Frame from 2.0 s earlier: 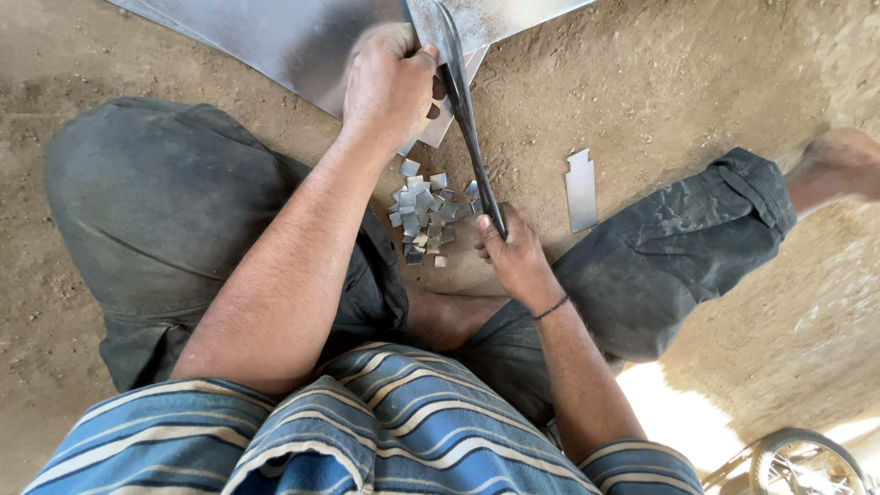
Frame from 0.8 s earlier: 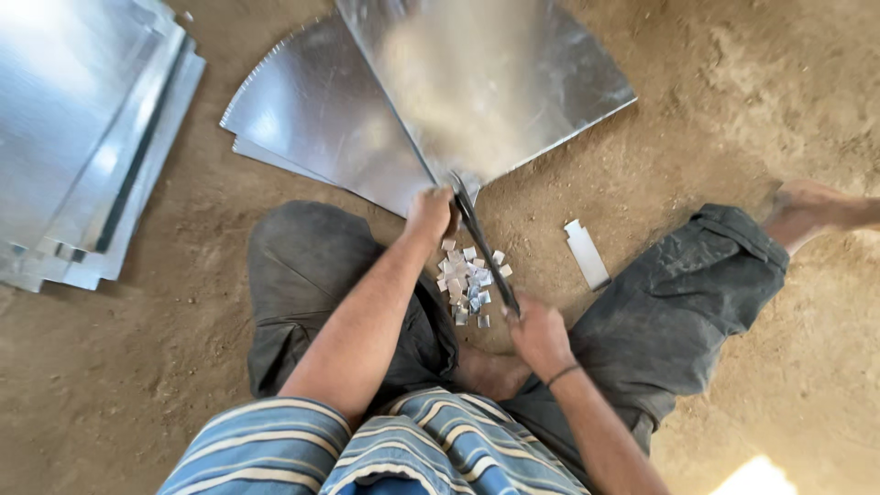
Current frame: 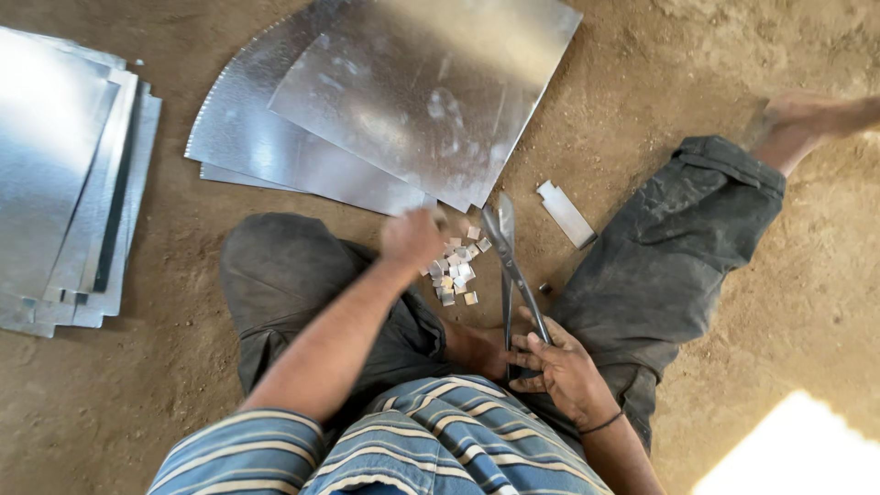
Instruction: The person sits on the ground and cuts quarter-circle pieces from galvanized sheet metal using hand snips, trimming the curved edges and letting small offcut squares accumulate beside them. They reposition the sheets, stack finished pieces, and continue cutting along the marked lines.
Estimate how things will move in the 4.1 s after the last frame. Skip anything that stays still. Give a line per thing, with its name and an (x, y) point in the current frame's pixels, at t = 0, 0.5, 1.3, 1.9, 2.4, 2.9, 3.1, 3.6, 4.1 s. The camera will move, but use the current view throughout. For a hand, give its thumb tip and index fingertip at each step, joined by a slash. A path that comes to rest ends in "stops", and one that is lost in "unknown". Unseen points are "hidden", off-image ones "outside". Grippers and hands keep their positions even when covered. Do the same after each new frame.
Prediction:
small notched metal marking gauge: (565, 214) (566, 211) (507, 274) (488, 316) (430, 245) (428, 246) (474, 344) (436, 273) (398, 296)
quarter-circle galvanized metal sheet: (429, 89) (430, 90) (300, 271) (282, 202) (295, 213) (289, 206) (291, 198) (295, 175) (220, 254)
left hand: (464, 231)/(438, 234) (331, 113)/(272, 66) (337, 387)/(341, 365) (393, 290)/(415, 285) (399, 297)/(417, 287) (397, 293)/(415, 283) (396, 290)/(414, 275) (385, 292)/(405, 280) (393, 428)/(387, 373)
right hand: (532, 333)/(522, 313) (568, 227)/(592, 212) (512, 251)/(511, 233) (449, 326)/(439, 312) (441, 252)/(426, 250) (420, 262)/(423, 253) (451, 356)/(435, 353) (425, 270)/(425, 257) (388, 302)/(384, 277)

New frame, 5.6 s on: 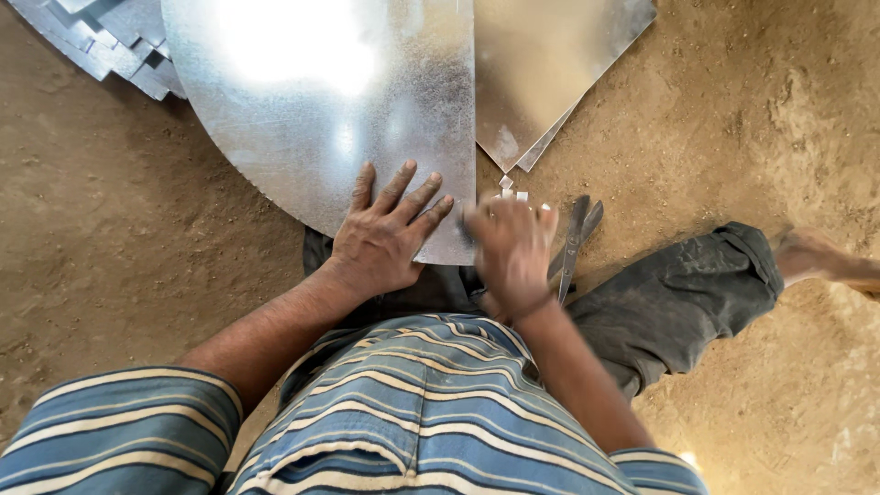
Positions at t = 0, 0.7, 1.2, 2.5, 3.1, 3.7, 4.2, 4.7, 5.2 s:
small notched metal marking gauge: hidden (479, 228) (537, 139) (518, 120) (524, 91) (497, 216) (502, 182) (530, 167) (524, 210)
quarter-circle galvanized metal sheet: (337, 117) (331, 77) (366, 177) (334, 158) (338, 166) (338, 180) (324, 194) (350, 168) (375, 80)
left hand: (416, 258)/(446, 201) (328, 253)/(356, 157) (425, 315)/(423, 276) (472, 116)/(450, 62) (470, 110)/(453, 60) (442, 119)/(431, 47) (244, 285)/(257, 282) (301, 252)/(320, 245) (431, 182)/(450, 182)
right hand: (495, 230)/(468, 215) (472, 235)/(478, 223) (544, 141)/(547, 136) (515, 119)/(517, 119) (532, 94)/(524, 88) (491, 227)/(480, 210) (505, 195)/(505, 183) (506, 155)/(497, 140) (523, 212)/(518, 198)

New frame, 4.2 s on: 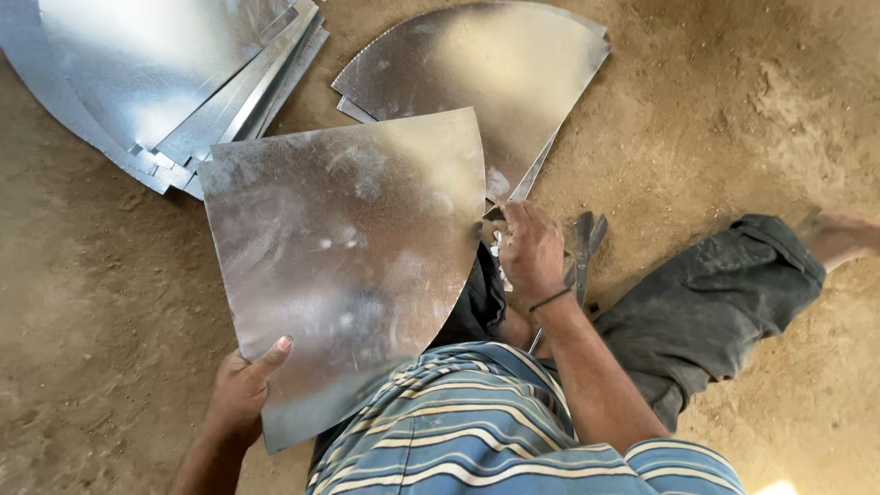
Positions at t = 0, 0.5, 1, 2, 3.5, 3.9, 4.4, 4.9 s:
small notched metal marking gauge: (495, 216) (517, 197) (517, 233) (560, 269) (537, 235) (549, 150) (551, 197) (552, 250)
quarter-circle galvanized metal sheet: (344, 254) (358, 227) (372, 154) (386, 122) (388, 163) (402, 159) (397, 159) (395, 155)
left hand: (282, 343)/(295, 340) (326, 305)/(343, 298) (432, 228)/(451, 225) (477, 195)/(497, 199) (488, 225)/(495, 227) (491, 234)/(497, 235) (489, 228)/(496, 233) (486, 224)/(492, 226)
right hand: (500, 227)/(497, 217) (494, 192)/(482, 181) (516, 238)/(509, 227) (567, 229)/(584, 229) (545, 231)/(531, 222) (543, 132)/(537, 130) (531, 284)/(524, 276) (557, 255)/(546, 242)

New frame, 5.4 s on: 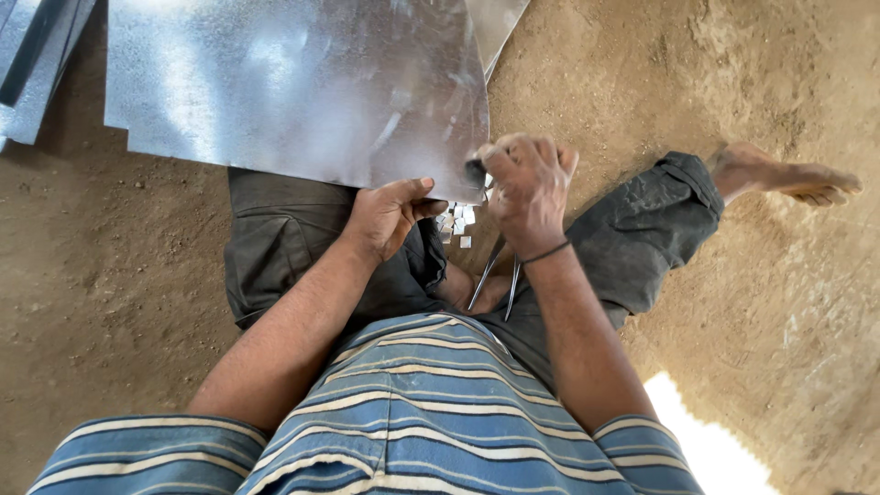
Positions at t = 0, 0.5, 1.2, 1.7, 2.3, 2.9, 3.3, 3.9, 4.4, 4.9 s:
hand snips: (500, 264) (500, 264) (500, 264) (500, 264) (500, 264) (534, 191) (521, 161) (525, 149) (517, 161) (513, 161)
small notched metal marking gauge: (481, 159) (479, 49) outside (500, 68) (569, 182) stops
quarter-circle galvanized metal sheet: (296, 89) (309, 96) (325, 89) (302, 95) outside (400, 10) (398, 59) (394, 76) (404, 78) (409, 82)
left hand: (422, 180)/(428, 181) (424, 200)/(430, 201) (421, 222)/(430, 216) (426, 198)/(435, 194) (465, 96)/(472, 103) (499, 91)/(502, 97) (488, 110)/(497, 116) stops
right hand: (503, 165)/(481, 156) (487, 42)/(479, 41) outside (506, 189)/(492, 177) (505, 224)/(534, 228) (485, 281)/(490, 257) (489, 262)/(501, 232) (494, 243)/(512, 215) (476, 253)/(485, 259) (470, 249)/(484, 261)

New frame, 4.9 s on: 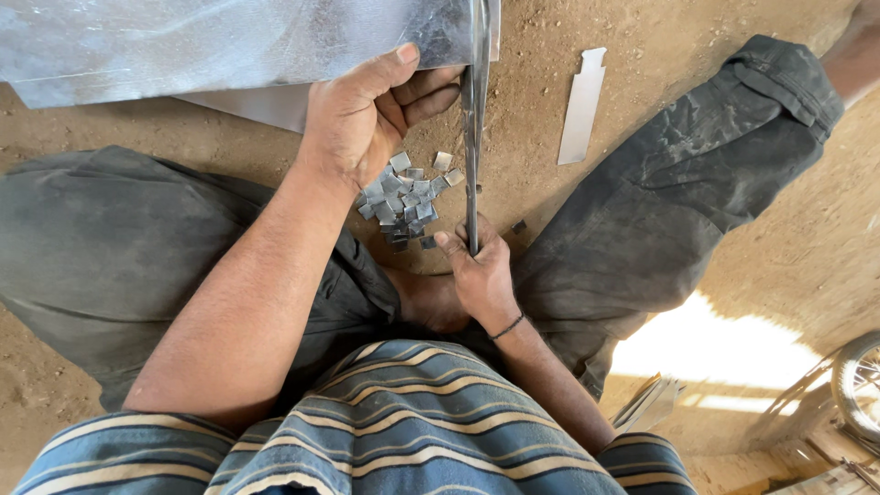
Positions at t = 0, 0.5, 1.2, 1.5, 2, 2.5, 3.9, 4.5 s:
hand snips: (474, 117) (479, 218) (414, 162) (413, 157) (415, 146) (414, 145) (569, 274) (571, 273)
quarter-circle galvanized metal sheet: (247, 41) (403, 12) (393, 12) (393, 40) (393, 41) (382, 44) outside outside
left hand: (402, 57)/(421, 47) (429, 69)/(424, 50) (358, 57)/(368, 68) (360, 60)/(368, 74) (360, 60)/(373, 78) (353, 70)/(362, 85) (358, 70)/(320, 31) (388, 81)/(350, 60)
right hand: (438, 235)/(458, 247) (461, 322)/(458, 273) (454, 238)/(455, 187) (452, 233)/(454, 184) (449, 224)/(456, 223) (433, 220)/(443, 222) (496, 251)/(486, 208) (491, 248)/(483, 203)

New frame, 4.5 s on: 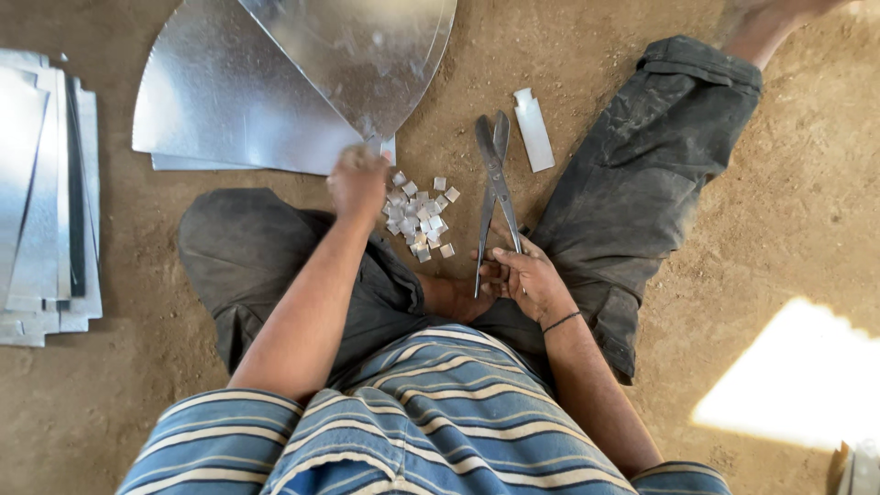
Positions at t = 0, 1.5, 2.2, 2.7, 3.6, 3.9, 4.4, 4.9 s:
hand snips: (496, 183) (398, 192) (398, 192) (398, 192) (398, 192) (398, 192) (398, 192) (462, 181)
quarter-circle galvanized metal sheet: (360, 55) (192, 78) (136, 327) (142, 313) (154, 295) (182, 247) (254, 192) (245, 38)
left hand: (392, 141)/(373, 141) (278, 169)/(272, 143) (287, 291)/(213, 241) (272, 291)/(216, 243) (277, 292)/(223, 230) (306, 278)/(294, 267) (327, 299)/(364, 296) (337, 118)/(350, 119)
right hand: (501, 252)/(492, 227) (419, 131)/(439, 117) (246, 218)/(272, 204) (255, 226)/(288, 222) (273, 231)/(308, 224) (345, 219)/(366, 220) (387, 212)/(389, 220) (488, 231)/(505, 226)

